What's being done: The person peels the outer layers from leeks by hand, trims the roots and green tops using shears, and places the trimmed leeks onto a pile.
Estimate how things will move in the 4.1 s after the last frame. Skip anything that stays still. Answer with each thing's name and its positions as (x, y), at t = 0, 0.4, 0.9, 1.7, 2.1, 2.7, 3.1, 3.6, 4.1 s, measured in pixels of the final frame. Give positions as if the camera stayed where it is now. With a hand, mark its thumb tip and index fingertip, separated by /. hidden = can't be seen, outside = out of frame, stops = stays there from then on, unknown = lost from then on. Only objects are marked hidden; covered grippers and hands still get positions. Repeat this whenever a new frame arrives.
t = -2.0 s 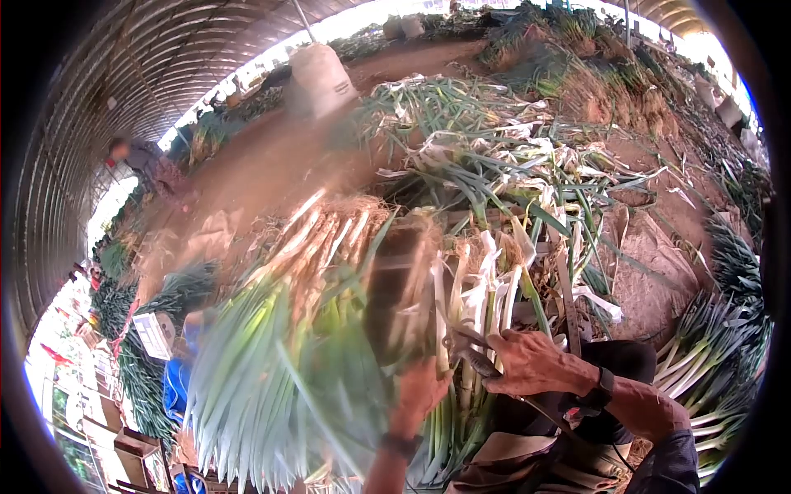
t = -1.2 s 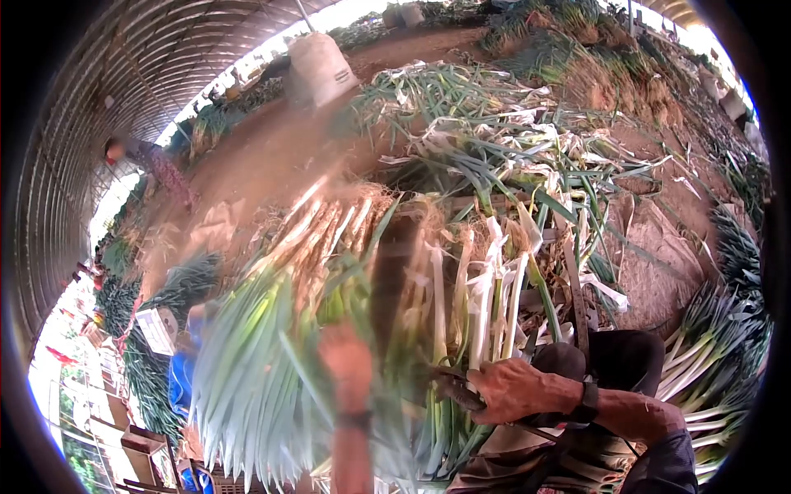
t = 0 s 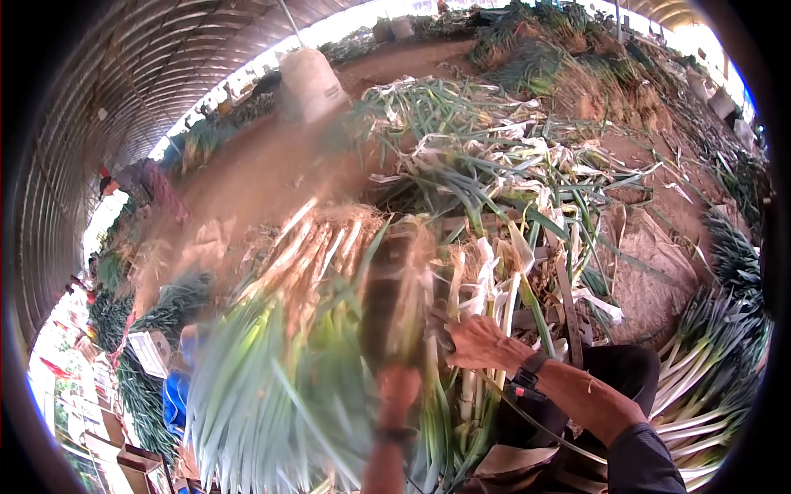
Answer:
dark metal hand tool: (442, 337) (441, 317) (458, 356) (437, 360) (432, 407) (437, 347) (433, 317) (444, 370) (471, 383)
left hand: (415, 372)/(403, 366) (415, 368)/(398, 361) (415, 370)/(400, 368) (390, 385)/(383, 382) (394, 383)/(382, 373) (398, 377)/(382, 365) (398, 375)/(381, 362) (398, 364)/(385, 352) (403, 373)/(388, 369)
right hand: (453, 354)/(441, 323) (449, 341)/(457, 320) (470, 384)/(471, 354) (455, 389)/(447, 355) (445, 435)/(447, 407) (438, 375)/(440, 340) (453, 335)/(435, 313) (456, 399)/(447, 366) (487, 418)/(493, 384)

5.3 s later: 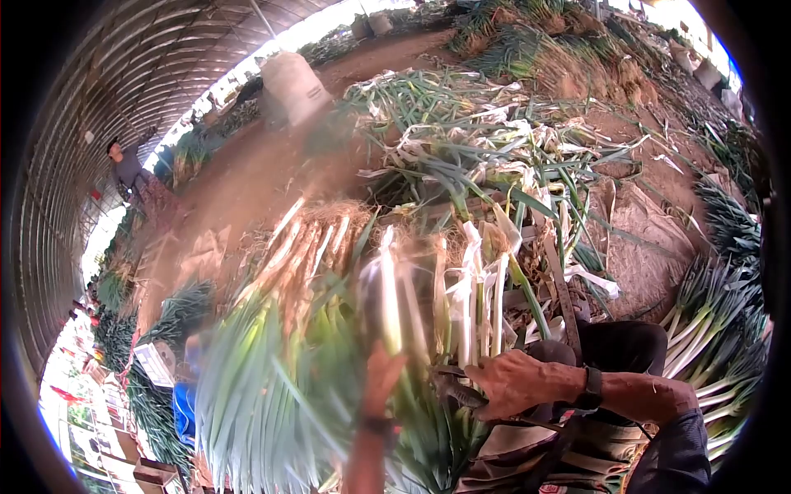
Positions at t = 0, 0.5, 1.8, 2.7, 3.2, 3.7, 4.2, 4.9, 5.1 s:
dark metal hand tool: (460, 388) (485, 357) (536, 273) (568, 135) (559, 143) (551, 151) (506, 236) (554, 173) (541, 222)
bunch of leeks with roots: (394, 340) (405, 341) (383, 323) (443, 362) (455, 364) (454, 377) (469, 378) (462, 385) (458, 384)
left hand: (410, 362)/(380, 343) (416, 353)/(405, 334) (400, 355)/(383, 339) (442, 415)/(437, 403) (469, 411)/(450, 394) (451, 428)/(444, 420) (479, 426)/(457, 409) (462, 433)/(466, 421) (464, 427)/(458, 416)
right hand: (479, 416)/(482, 382) (499, 379)/(478, 335) (533, 325)/(532, 265) (562, 140)/(552, 143) (490, 290)/(490, 284) (545, 158)/(534, 159) (502, 264)/(490, 240) (551, 182)/(553, 181) (535, 250)/(527, 237)

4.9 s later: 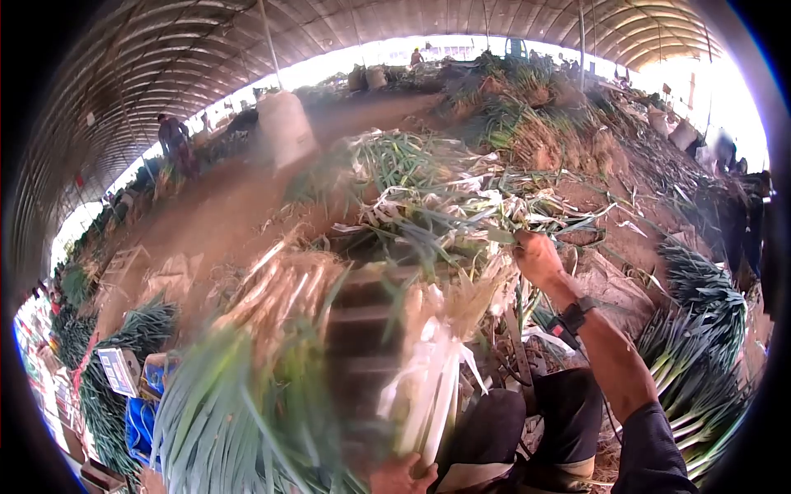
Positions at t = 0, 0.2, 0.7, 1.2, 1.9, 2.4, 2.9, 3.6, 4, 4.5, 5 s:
dark metal hand tool: (515, 243) (499, 284) (466, 320) (466, 319) (498, 299) hidden hidden (404, 301) (438, 293) (440, 311) (442, 329)
bunch of leeks with roots: (423, 426) (419, 424) (424, 426) (425, 423) (413, 424) (402, 420) (346, 429) (352, 417) (382, 417) (396, 421) (388, 423)
left hand: (423, 470)/(426, 458) (425, 463)/(419, 452) (437, 459)/(420, 446) (439, 457)/(421, 448) (422, 460)/(408, 450) (398, 463)/(396, 445) (359, 467)/(346, 468) (363, 465)/(364, 452) (387, 456)/(386, 448) (393, 465)/(391, 452) (398, 460)/(390, 448)
right hand: (512, 251)/(514, 250) (493, 308)/(487, 298) (467, 330)/(466, 323) (466, 346)/(460, 315) (492, 310)/(487, 302) (428, 338)/(425, 321) (510, 167)/(507, 162) (412, 304)/(406, 304) (429, 294)/(422, 301) (466, 267)/(464, 269) (440, 330)/(443, 319)

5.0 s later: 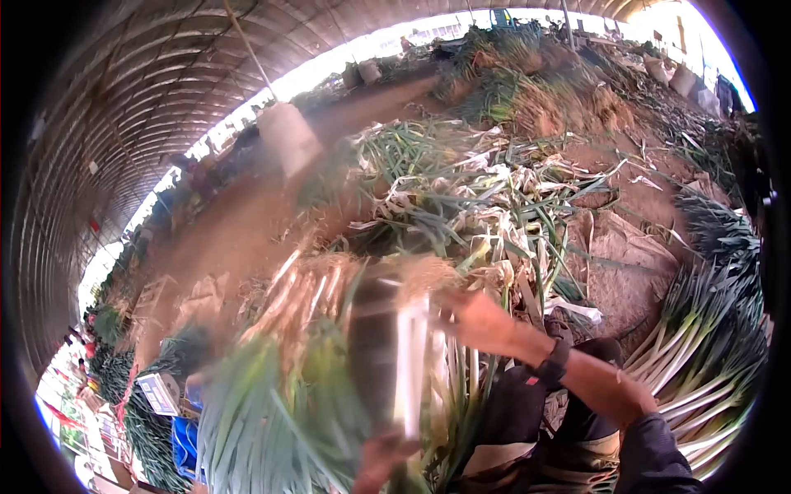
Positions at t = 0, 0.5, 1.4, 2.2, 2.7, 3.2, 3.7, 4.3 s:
dark metal hand tool: (440, 315) (487, 242) hidden (454, 394) (567, 294) (569, 314) (711, 235) (694, 379)
bunch of leeks with roots: (407, 410) (376, 416) (214, 402) (192, 188) (617, 289) (644, 325) (685, 247) (705, 360)
left hand: (417, 445)/(411, 434) (397, 452)/(395, 441) (198, 415)/(205, 385) (224, 182)/(174, 151) (536, 336)/(541, 315) (546, 376)/(553, 363) (428, 352)/(423, 314) (406, 380)/(399, 375)
right hand: (438, 316)/(440, 304) (500, 249)/(481, 233) (450, 457)/(449, 454) (461, 409)/(450, 396) (582, 346)/(562, 306) (570, 336)/(564, 324) (708, 251)/(709, 237) (691, 373)/(699, 375)

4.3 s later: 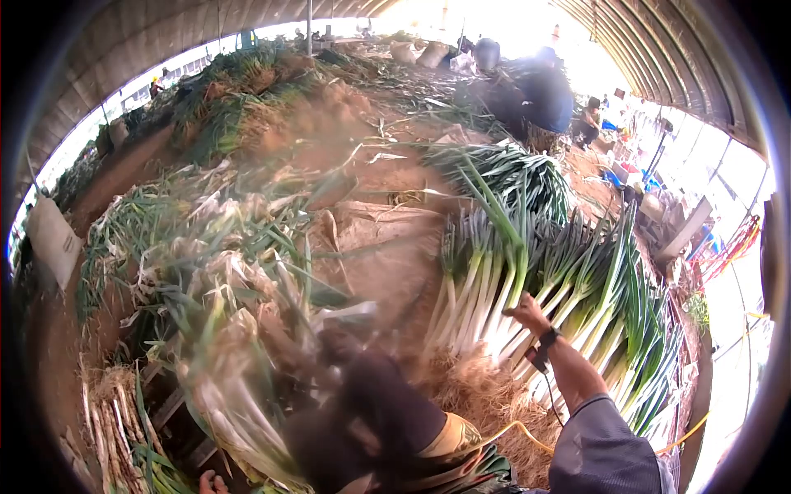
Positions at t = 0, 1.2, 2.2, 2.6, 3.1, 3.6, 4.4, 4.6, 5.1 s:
dark metal hand tool: (513, 310) (311, 398) (310, 400) (312, 400) (313, 401) (311, 401) (257, 398) (256, 397) hidden
bunch of leeks with roots: (514, 290) (433, 346) (433, 346) (433, 346) (433, 346) (433, 346) (433, 346) (433, 346) hidden
bunch of leeks with loose skins: (241, 426) (241, 426) (241, 426) (227, 472) (224, 476) (207, 477) (219, 460) (215, 454) (201, 443)
left hand: (217, 478)/(212, 474) (264, 471)/(254, 466) (169, 438)/(143, 416) (276, 471)/(267, 476) (272, 472)/(267, 471) (251, 476)/(254, 468) (266, 450)/(250, 450) (261, 451)/(261, 455) (252, 451)/(255, 453)
right hand: (505, 308)/(517, 303) (318, 407)/(307, 396) (319, 405)/(313, 393) (320, 407)/(318, 395) (319, 408)/(317, 396) (317, 407)/(315, 396) (260, 410)/(266, 402) (254, 413)/(263, 403) (249, 409)/(251, 407)

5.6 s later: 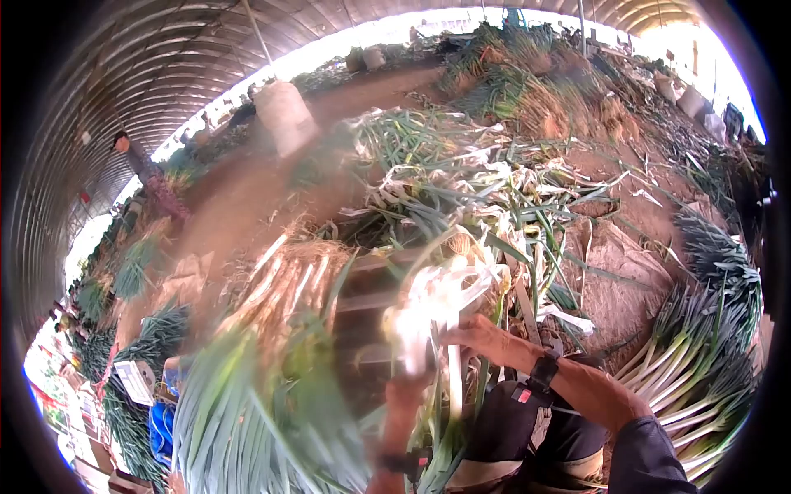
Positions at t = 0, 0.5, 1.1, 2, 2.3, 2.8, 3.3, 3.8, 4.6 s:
bunch of leeks with loose skins: (414, 364) (425, 375) (420, 381) (432, 400) (435, 407) (428, 414) (446, 413) (438, 427) (421, 436)
left hand: (430, 375)/(424, 378) (429, 393)/(430, 385) (421, 397)/(419, 386) (445, 416)/(427, 408) (441, 436)/(427, 424) (444, 441)/(433, 432) (454, 440)/(440, 434) (448, 440)/(438, 440) (420, 466)/(415, 464)
right hand: (445, 342)/(442, 347) (438, 381)/(437, 383) (475, 353)/(453, 339) (479, 273)/(466, 270) (510, 249)/(506, 245) (476, 344)/(466, 340) (496, 315)/(492, 309) (458, 391)/(462, 381) (522, 292)/(515, 286)

